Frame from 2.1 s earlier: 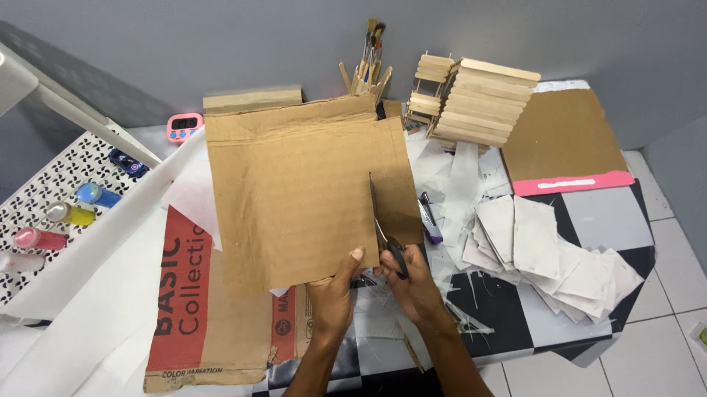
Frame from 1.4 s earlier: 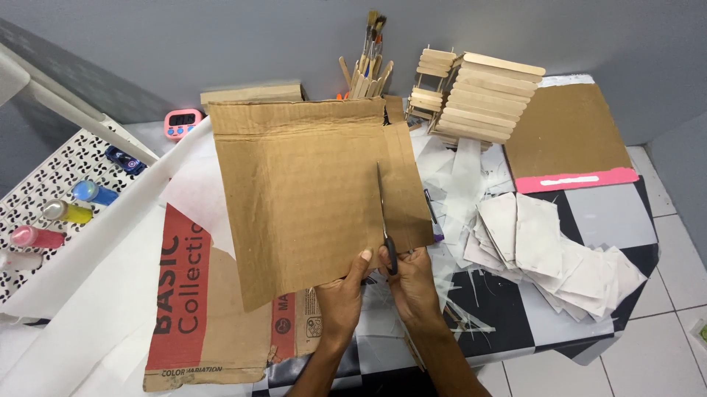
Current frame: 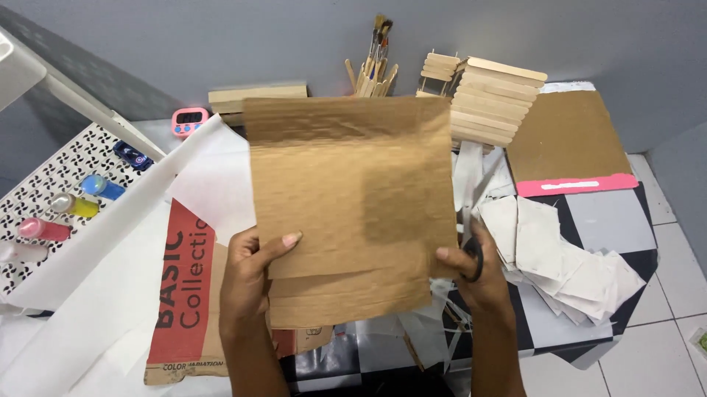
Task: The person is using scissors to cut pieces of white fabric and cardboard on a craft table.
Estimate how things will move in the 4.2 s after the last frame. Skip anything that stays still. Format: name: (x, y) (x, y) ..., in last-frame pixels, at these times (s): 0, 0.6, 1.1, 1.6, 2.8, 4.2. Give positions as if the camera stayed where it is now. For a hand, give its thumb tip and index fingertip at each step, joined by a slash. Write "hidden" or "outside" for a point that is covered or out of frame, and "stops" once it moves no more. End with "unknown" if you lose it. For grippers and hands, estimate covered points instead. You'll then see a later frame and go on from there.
black-handled scissors: (467, 234) (458, 221) (419, 248) (382, 282) (380, 262) (387, 292)
large plain cardboard sheet: (351, 204) (370, 171) (364, 151) (312, 127) (317, 156) (314, 138)
left hand: (298, 238)/(300, 224) (218, 281)/(188, 263) (347, 229)/(311, 190) (334, 213)/(271, 181) (365, 237)/(301, 209) (352, 227)/(289, 187)
right hand: (433, 249)/(441, 209) (421, 234)/(428, 219) (377, 252)/(392, 214) (361, 310)/(355, 278) (358, 290)/(356, 270) (395, 331)/(377, 309)

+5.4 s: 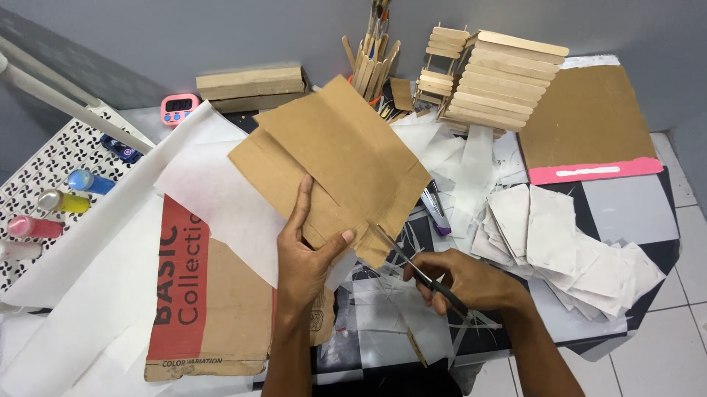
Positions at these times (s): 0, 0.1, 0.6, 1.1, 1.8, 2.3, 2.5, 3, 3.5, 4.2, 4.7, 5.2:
black-handled scissors: (418, 271) (419, 274) (419, 277) (404, 267) (404, 265) (401, 263) (403, 265) (424, 242) (381, 255) (454, 292) (430, 282) (429, 279)
large plain cardboard sheet: (331, 168) (333, 169) (347, 170) (350, 156) (352, 161) (349, 155) (354, 155) (379, 174) (379, 175) (346, 135) (374, 129) (382, 127)
plain rectangular cardboard piece: hidden hidden hidden hidden hidden hidden hidden (286, 220) (273, 222) (276, 244) stops
left hand: (352, 234)/(304, 174) (354, 234)/(306, 175) (358, 237)/(313, 177) (365, 240)/(324, 177) (368, 241)/(332, 181) (367, 240)/(332, 180) (368, 243)/(331, 181) (318, 247)/(295, 212) (306, 231)/(305, 213) (374, 249)/(348, 190) (388, 266)/(361, 193) (394, 267)/(369, 192)
right hand: (435, 313)/(407, 287) (438, 315)/(407, 291) (438, 322)/(404, 293) (407, 312)/(389, 275) (396, 305)/(391, 276) (393, 302)/(390, 275) (394, 302)/(392, 278) (412, 272)/(417, 246) (403, 239)/(393, 242) (460, 320)/(433, 275) (436, 321)/(416, 278) (432, 315)/(411, 271)

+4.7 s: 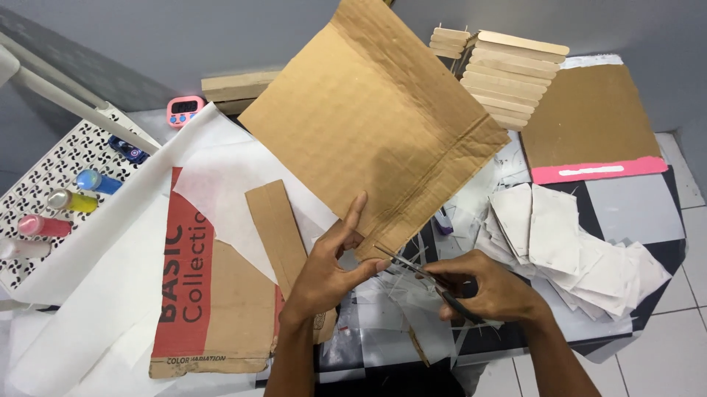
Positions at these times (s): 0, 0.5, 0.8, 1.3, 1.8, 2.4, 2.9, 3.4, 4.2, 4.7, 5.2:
black-handled scissors: (431, 279) (429, 277) (432, 277) (435, 278) (455, 257) (430, 244) (406, 217) (370, 216) (382, 211) (384, 212) (414, 212)
large plain cardboard sheet: (373, 127) (382, 125) (384, 127) (389, 132) (324, 116) (103, 172) (287, 153) (198, 203) (155, 263) stops
plain rectangular cardboard piece: (281, 240) (281, 240) (281, 240) (281, 240) (281, 240) (281, 240) (281, 240) (281, 240) (281, 240) (281, 239) (366, 225)
left hand: (388, 262)/(361, 190) (394, 264)/(369, 189) (392, 266)/(369, 197) (391, 275)/(368, 197) (384, 253)/(348, 190) (267, 265)/(192, 226) (323, 247)/(300, 210) (199, 268)/(185, 243) (273, 243)/(245, 230) (284, 244)/(253, 209) (356, 226)/(347, 203)
right hand: (437, 318)/(417, 276) (433, 312)/(412, 268) (435, 310)/(414, 267) (442, 310)/(420, 274) (462, 309)/(440, 248) (420, 273)/(421, 226) (394, 239)/(396, 204) (366, 248)/(370, 222) (382, 246)/(388, 218) (386, 247)/(396, 217) (380, 248)/(399, 218)

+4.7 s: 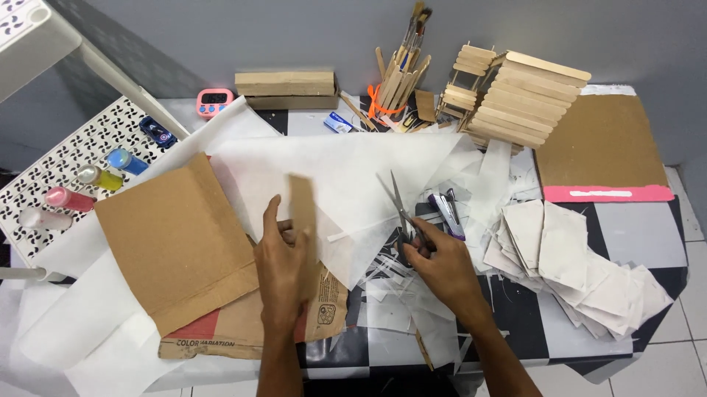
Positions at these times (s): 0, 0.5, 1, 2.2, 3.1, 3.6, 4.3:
black-handled scissors: (402, 214) (434, 215) (466, 208) (435, 238) (402, 250) (402, 248) (414, 236)
plain rectangular cardboard piece: (303, 229) (387, 223) (423, 190) (376, 183) (388, 193) (364, 202) (345, 209)
left hand: (305, 234)/(279, 198) (380, 221)/(371, 200) (388, 238)/(381, 224) (367, 204)/(359, 197) (397, 201)/(387, 197) (394, 205)/(386, 204) (379, 220)/(377, 226)
right hand: (402, 247)/(413, 220) (399, 246)/(418, 220) (428, 217)/(449, 193) (416, 249)/(416, 222) (381, 277)/(388, 243) (382, 277)/(390, 249) (389, 257)/(405, 240)

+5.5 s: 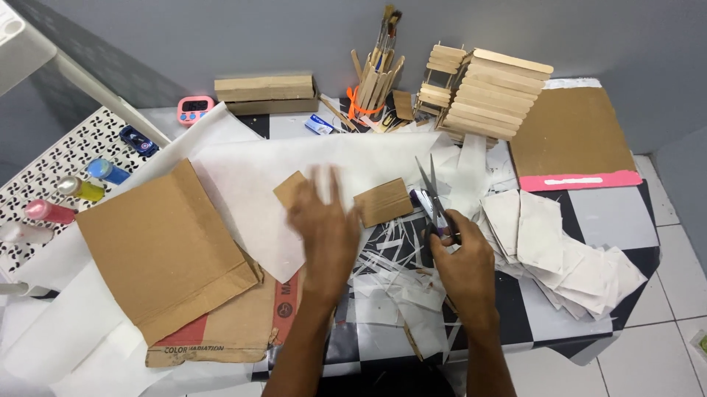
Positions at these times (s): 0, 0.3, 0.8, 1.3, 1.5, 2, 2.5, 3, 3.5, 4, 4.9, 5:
black-handled scissors: (436, 204) (438, 206) (463, 197) (412, 228) (398, 259) (391, 252) (392, 249) (389, 242) (396, 238) (417, 220) (452, 191) (454, 192)
small cardboard piece with printed digits: (383, 202) (397, 203) (421, 200) (369, 208) (362, 202) (359, 197) (363, 197) (361, 202) (372, 206) (369, 194) (398, 237) (376, 214)
left hand: (355, 208)/(329, 169) (382, 218)/(376, 187) (424, 239)/(427, 209) (389, 236)/(375, 198) (380, 226)/(367, 190) (374, 210)/(366, 182) (378, 212)/(368, 178) (378, 217)/(369, 184) (386, 223)/(378, 188) (378, 219)/(367, 180) (396, 240)/(397, 228) (378, 222)/(372, 208)
right hand: (430, 237)/(446, 213) (425, 232)/(443, 213) (426, 210)/(453, 191) (394, 250)/(406, 217) (385, 278)/(388, 243) (375, 270)/(380, 244) (374, 269)/(383, 238) (370, 265)/(381, 237) (377, 258)/(386, 235) (393, 235)/(410, 216) (418, 213)/(443, 190) (419, 219)/(441, 194)

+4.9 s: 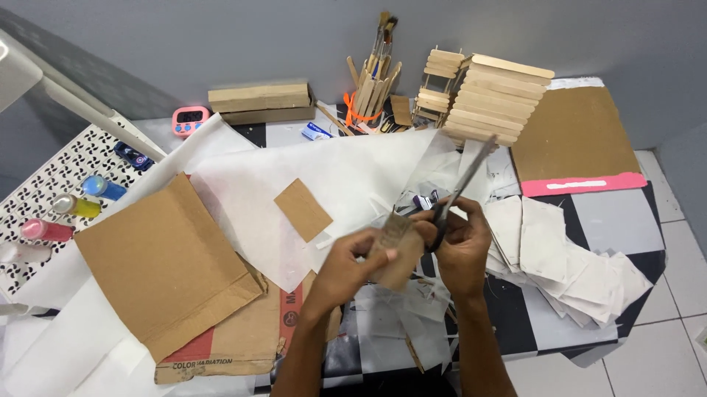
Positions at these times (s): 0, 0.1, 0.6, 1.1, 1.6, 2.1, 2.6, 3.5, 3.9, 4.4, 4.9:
black-handled scissors: (451, 202) (453, 203) (430, 220) (390, 270) (390, 266) (392, 263) (394, 258) (444, 219) (429, 207) (408, 236) (393, 260)
small cardboard piece with printed digits: (395, 251) (373, 228) (364, 224) (337, 218) (350, 219) (360, 220) (365, 224) (372, 227) (379, 239) (367, 218) (359, 227)
left hand: (394, 254)/(395, 240) (376, 236)/(369, 220) (367, 231)/(352, 206) (356, 223)/(351, 212) (368, 226)/(365, 220) (380, 223)/(373, 226) (383, 227)/(376, 230) (380, 229)/(379, 216) (393, 244)/(387, 224) (380, 208)/(369, 195) (381, 215)/(373, 216)
right hand: (416, 225)/(441, 201) (417, 231)/(439, 204) (393, 249)/(418, 222) (375, 288)/(380, 253) (375, 282)/(379, 253) (374, 283)/(383, 250) (374, 277)/(385, 248) (406, 236)/(433, 216) (407, 232)/(427, 200) (389, 261)/(398, 224) (375, 277)/(377, 241)

